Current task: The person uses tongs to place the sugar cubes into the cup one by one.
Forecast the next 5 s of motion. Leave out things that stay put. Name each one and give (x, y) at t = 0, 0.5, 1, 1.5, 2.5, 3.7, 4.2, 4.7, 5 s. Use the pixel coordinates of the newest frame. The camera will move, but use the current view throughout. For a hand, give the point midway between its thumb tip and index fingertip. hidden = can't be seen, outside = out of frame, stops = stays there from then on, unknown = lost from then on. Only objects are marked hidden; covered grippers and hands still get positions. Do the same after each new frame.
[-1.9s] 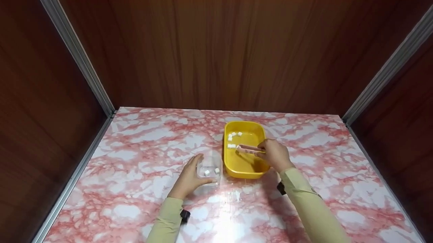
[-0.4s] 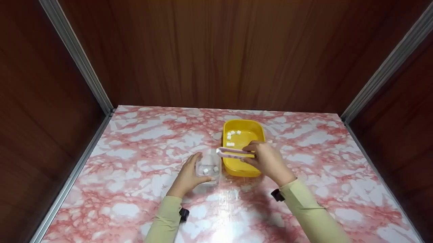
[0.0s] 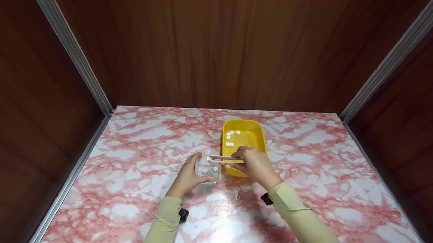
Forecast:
pink tongs: (226, 160) (218, 162) (218, 162) (218, 162) (225, 159) (249, 149) (254, 150) stops
white sugar cube: (209, 159) (202, 161) (203, 162) (201, 174) stops
right hand: (235, 160) (228, 163) (227, 162) (228, 162) (234, 160) (257, 152) (263, 152) stops

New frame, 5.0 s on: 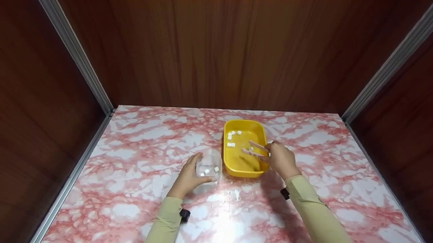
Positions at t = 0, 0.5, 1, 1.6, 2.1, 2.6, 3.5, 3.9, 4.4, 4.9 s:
pink tongs: (257, 151) (258, 151) (257, 152) (257, 153) (258, 154) (257, 154) (257, 153) (256, 153) (252, 152) (243, 157)
white sugar cube: (251, 149) (251, 149) (251, 149) (251, 149) (250, 153) (249, 153) (246, 149) (244, 148) (239, 148) (229, 152)
right hand: (265, 154) (265, 155) (265, 154) (266, 155) (267, 156) (266, 156) (264, 156) (263, 155) (259, 155) (250, 159)

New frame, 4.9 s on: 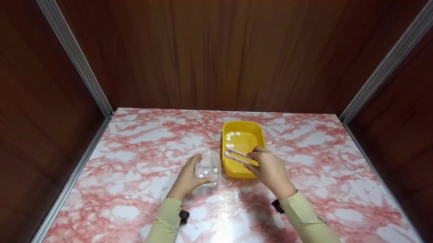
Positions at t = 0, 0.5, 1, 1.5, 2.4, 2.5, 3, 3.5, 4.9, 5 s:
pink tongs: (242, 157) (230, 166) (222, 169) (219, 168) (217, 168) (217, 168) (217, 168) (217, 168) (224, 161) (225, 160)
white sugar cube: (227, 153) (215, 163) (208, 167) (206, 166) stops
right hand: (249, 160) (237, 168) (229, 171) (227, 170) (225, 170) (225, 171) (225, 170) (226, 170) (232, 165) (234, 164)

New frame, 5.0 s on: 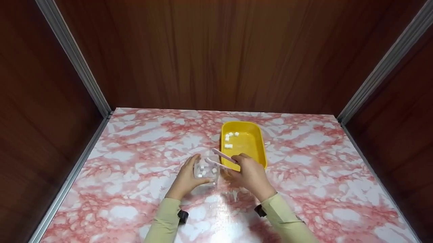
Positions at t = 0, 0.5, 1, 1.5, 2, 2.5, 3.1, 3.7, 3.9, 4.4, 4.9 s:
pink tongs: (224, 160) (230, 156) (239, 151) (244, 148) (247, 144) (247, 144) (244, 144) (243, 145) (242, 146) stops
right hand: (232, 164) (239, 160) (248, 155) (253, 150) (256, 148) (256, 148) (252, 147) (252, 146) (252, 147) stops

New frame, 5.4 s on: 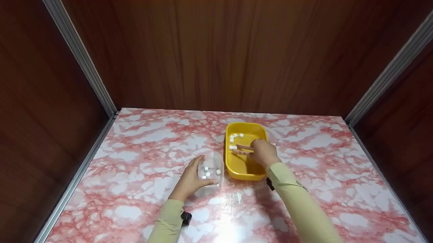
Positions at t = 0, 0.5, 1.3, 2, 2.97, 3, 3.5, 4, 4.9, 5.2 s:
pink tongs: (244, 150) (244, 149) (244, 149) (246, 150) (253, 151) (253, 151) (252, 152) (246, 154) (229, 166) (223, 167)
white sugar cube: (235, 147) (235, 147) (234, 148) (235, 148) (240, 147) (240, 147) (238, 147) (231, 149) (212, 163) (208, 165)
right hand: (253, 151) (253, 150) (253, 151) (255, 152) (261, 153) (261, 153) (261, 154) (255, 155) (237, 168) (233, 171)

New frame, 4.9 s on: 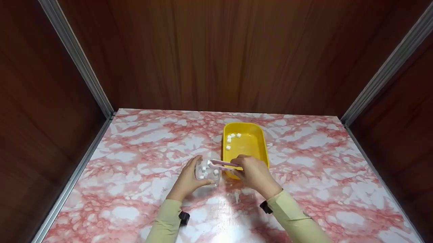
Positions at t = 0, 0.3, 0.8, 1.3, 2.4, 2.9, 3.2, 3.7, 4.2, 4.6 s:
pink tongs: (226, 165) (221, 167) (216, 168) (216, 169) (216, 170) (217, 170) (219, 168) (225, 165) (231, 160) (237, 153)
white sugar cube: (210, 163) (206, 165) (203, 166) (202, 167) (203, 168) (205, 173) stops
right hand: (234, 168) (231, 170) (227, 171) (228, 171) (227, 172) (227, 171) (228, 171) (233, 166) (240, 161) (246, 156)

